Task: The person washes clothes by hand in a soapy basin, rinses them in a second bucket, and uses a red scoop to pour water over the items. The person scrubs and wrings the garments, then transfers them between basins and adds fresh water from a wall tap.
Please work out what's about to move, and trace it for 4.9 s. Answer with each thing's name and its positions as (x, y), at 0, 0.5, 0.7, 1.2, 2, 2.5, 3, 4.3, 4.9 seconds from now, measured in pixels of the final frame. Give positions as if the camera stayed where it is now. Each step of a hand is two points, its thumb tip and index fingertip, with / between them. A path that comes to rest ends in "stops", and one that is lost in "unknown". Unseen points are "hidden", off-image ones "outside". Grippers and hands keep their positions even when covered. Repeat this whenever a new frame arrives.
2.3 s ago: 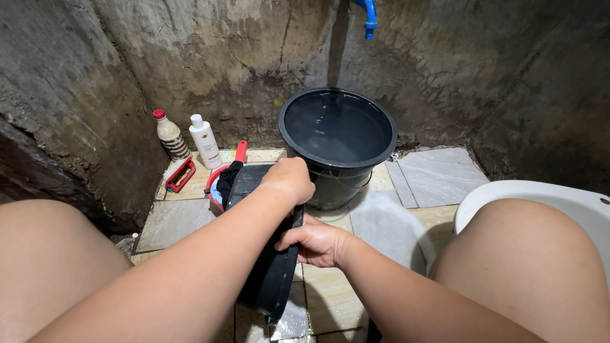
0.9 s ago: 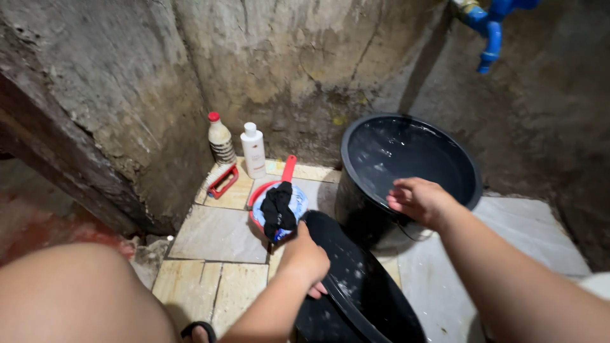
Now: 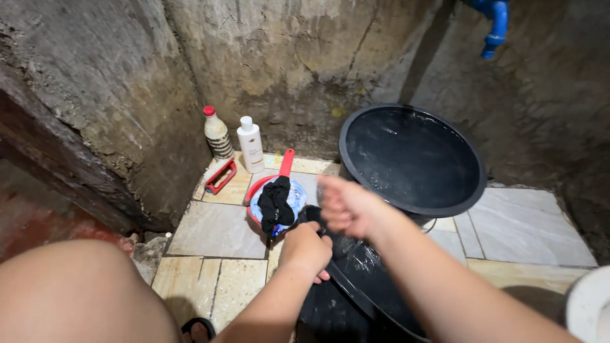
black plastic basin: (357, 291) (361, 295) (354, 293) (363, 294) (355, 257) (368, 278) (360, 276) (351, 310) (358, 307)
left hand: (325, 240)/(323, 233) (322, 235)/(329, 248) (321, 236)/(327, 249) (325, 229)/(329, 237) (334, 245)/(328, 237) (335, 237)/(332, 235) (331, 231)/(333, 235) (308, 276)/(284, 234) (259, 291)/(271, 276)
right hand: (319, 177)/(340, 196) (377, 157)/(378, 160) (392, 175)/(393, 182) (349, 175)/(347, 193) (394, 180)/(393, 180) (337, 182)/(333, 198) (387, 166)/(386, 167) (368, 286)/(368, 285) (450, 276)/(445, 257)

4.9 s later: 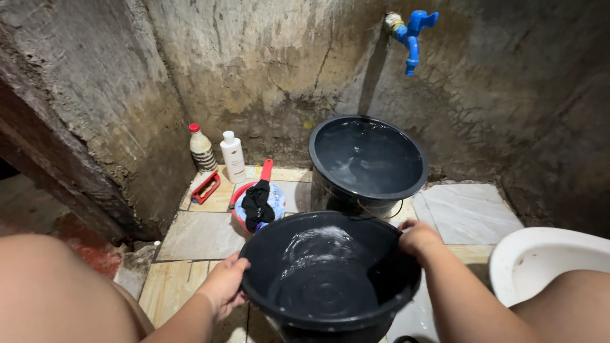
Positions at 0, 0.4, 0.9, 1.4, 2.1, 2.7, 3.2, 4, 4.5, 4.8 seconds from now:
black plastic basin: (330, 274) (339, 279) (334, 284) (289, 257) (318, 258) (284, 256) (305, 273) (323, 296) (324, 257) (319, 247)
left hand: (247, 266)/(257, 255) (257, 255)/(263, 263) (259, 303)/(262, 316) (203, 246)/(186, 226) (227, 268)/(229, 277) (247, 184)/(230, 193) (307, 206)/(306, 216) (337, 222)/(344, 206) (321, 225)/(315, 215) (319, 206)/(311, 198)
right hand: (403, 243)/(399, 230) (416, 249)/(408, 243) (408, 237)/(400, 222) (369, 264)/(368, 238) (396, 227)/(392, 201) (348, 291)/(345, 270) (323, 234)/(299, 246) (334, 257)/(326, 236) (352, 188)/(347, 190) (376, 173)/(373, 174)

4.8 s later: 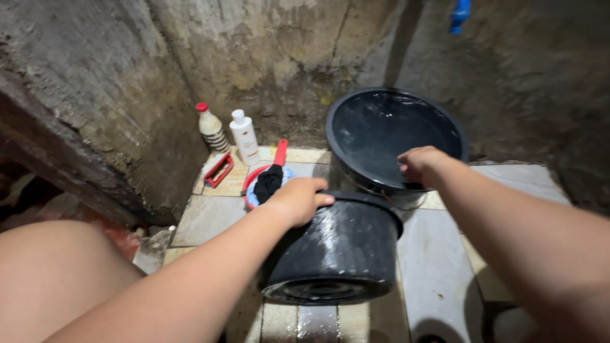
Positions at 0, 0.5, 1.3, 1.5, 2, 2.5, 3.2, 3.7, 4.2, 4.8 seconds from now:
black plastic basin: (332, 248) (341, 244) (345, 274) (354, 282) (339, 291) (342, 281) stops
left hand: (332, 201)/(325, 190) (341, 191)/(334, 182) (351, 258)/(355, 240) (357, 255)/(361, 237) (314, 209)/(286, 211) (272, 268)/(267, 263) (272, 277)/(269, 244) (284, 263)/(279, 244) (283, 245)/(276, 215) (284, 207)/(287, 186)
right hand: (402, 157)/(398, 158) (345, 139)/(344, 150) (357, 265)/(350, 240) (349, 266)/(347, 244) (338, 280)/(343, 256) (312, 338)/(312, 319) (308, 333)/(298, 315) (315, 309)/(307, 277) (311, 276)/(309, 243) (322, 257)/(326, 231)

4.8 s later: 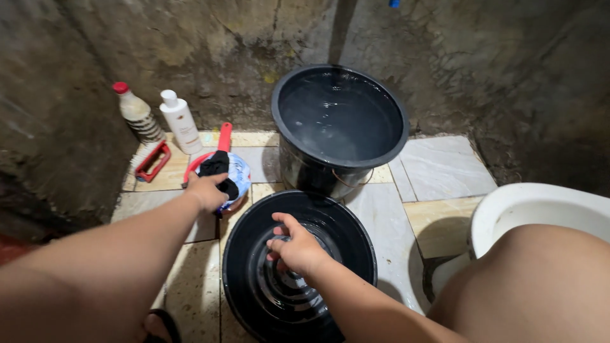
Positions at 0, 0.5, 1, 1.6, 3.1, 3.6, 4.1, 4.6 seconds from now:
black sock: (217, 169) (210, 172) (272, 176) (270, 244) stops
black sock: hidden (216, 188) (216, 188) (211, 179) (282, 254) stops
light blue garment: (238, 173) (238, 173) (238, 173) (238, 173) (238, 173) (224, 171) (221, 175) (225, 164)
left hand: (226, 199)/(228, 175) (220, 188)/(211, 184) (265, 183)/(271, 182) (234, 204)/(231, 190) (225, 206)/(219, 201) (218, 182)/(196, 167) (202, 168)/(194, 171) (199, 125)/(209, 127)
right hand: (271, 246)/(273, 218) (282, 237)/(286, 215) (290, 201)/(292, 200) (284, 235)/(290, 222) (284, 233)/(283, 230) (291, 235)/(289, 233) (294, 227)/(289, 226) (270, 209)/(266, 205)

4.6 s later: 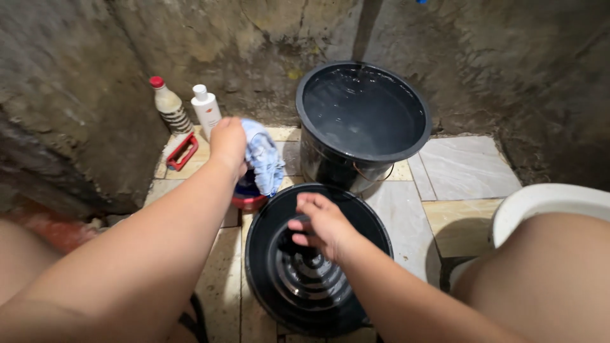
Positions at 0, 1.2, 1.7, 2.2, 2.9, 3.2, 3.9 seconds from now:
red plastic scoop: (248, 191) (248, 191) (251, 174) (260, 162) (279, 203) (281, 201) (226, 159)
light blue garment: (261, 157) (305, 223) (316, 219) (301, 236) stops
brown bra: hidden (250, 182) (250, 182) (253, 167) (277, 175) (286, 171) (324, 164)
left hand: (237, 119)/(246, 121) (255, 194)/(260, 193) (243, 193)/(244, 192) (245, 173)/(238, 173) (263, 187)/(256, 187) (266, 189)/(261, 192) (220, 163)/(205, 164)
right hand: (301, 203)/(297, 199) (323, 218)/(328, 212) (318, 236)/(320, 229) (308, 191)/(310, 179) (284, 213)/(275, 156) (304, 198)/(299, 153) (343, 184)/(350, 144)

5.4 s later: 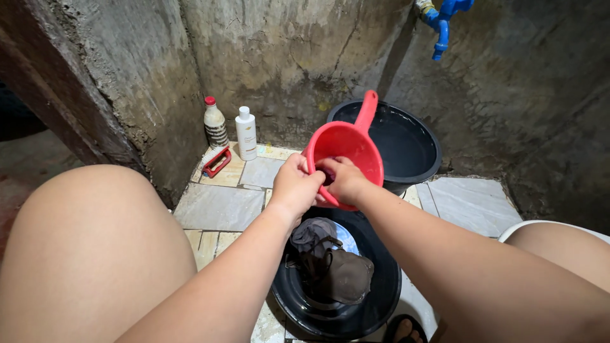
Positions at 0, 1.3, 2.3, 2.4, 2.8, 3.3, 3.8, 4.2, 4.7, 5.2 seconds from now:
red plastic scoop: (344, 162) (305, 147) (307, 154) (309, 154) (307, 156) (305, 158) (310, 156) (293, 155) (266, 122) (304, 170)
maroon cloth: (327, 175) (360, 234) stops
left hand: (321, 175)/(313, 170) (292, 149)/(284, 149) (303, 137)/(296, 142) (302, 142)/(295, 147) (300, 140)/(295, 144) (299, 140)/(293, 145) (296, 140)/(294, 146) (299, 155)/(289, 151) (277, 147)/(274, 139) (294, 151)/(292, 156)
right hand: (317, 196)/(318, 163) (381, 160)/(378, 157) (314, 121)/(306, 130) (323, 122)/(317, 126) (380, 154)/(377, 157) (315, 121)/(307, 125) (349, 137)/(344, 137) (340, 137)/(333, 135) (349, 141)/(344, 141) (334, 132)/(325, 135)

